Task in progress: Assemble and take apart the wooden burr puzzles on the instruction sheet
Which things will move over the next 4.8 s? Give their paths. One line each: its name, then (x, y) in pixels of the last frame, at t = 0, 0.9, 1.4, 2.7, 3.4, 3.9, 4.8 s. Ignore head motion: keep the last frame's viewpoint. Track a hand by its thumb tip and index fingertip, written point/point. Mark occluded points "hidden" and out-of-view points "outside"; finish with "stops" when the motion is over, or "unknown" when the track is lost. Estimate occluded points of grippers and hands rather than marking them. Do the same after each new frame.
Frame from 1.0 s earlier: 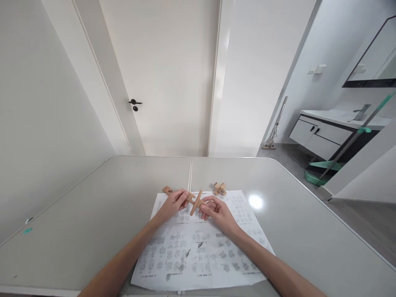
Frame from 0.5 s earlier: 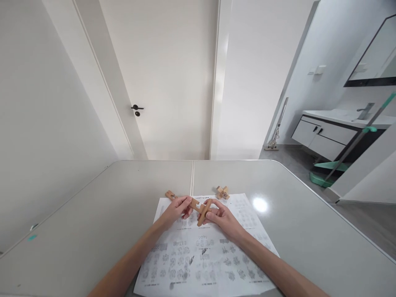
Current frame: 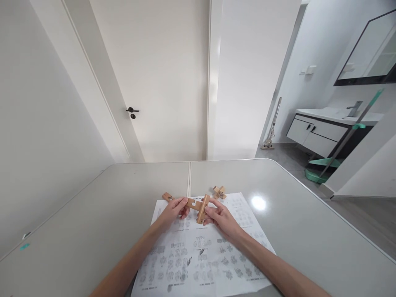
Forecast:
notched flat wooden puzzle piece: (203, 210) (205, 208) (205, 212) (197, 216) (170, 198) stops
notched flat wooden puzzle piece: (194, 204) (191, 199) (169, 202) (190, 218) (168, 200) (167, 201) (165, 202)
notched flat wooden puzzle piece: (167, 197) (167, 197) (167, 197) (185, 220) hidden hidden (160, 208)
assembled light wooden burr puzzle: (219, 192) (219, 192) (219, 192) (219, 192) (219, 192) (219, 194) (195, 210)
left hand: (190, 198)/(190, 210) (183, 192)/(182, 203) unknown
right hand: (206, 208)/(201, 202) (209, 205)/(206, 201) (207, 206)/(204, 205) (203, 217)/(197, 215) (205, 210)/(204, 209) (215, 197)/(215, 192) (204, 208)/(201, 210)

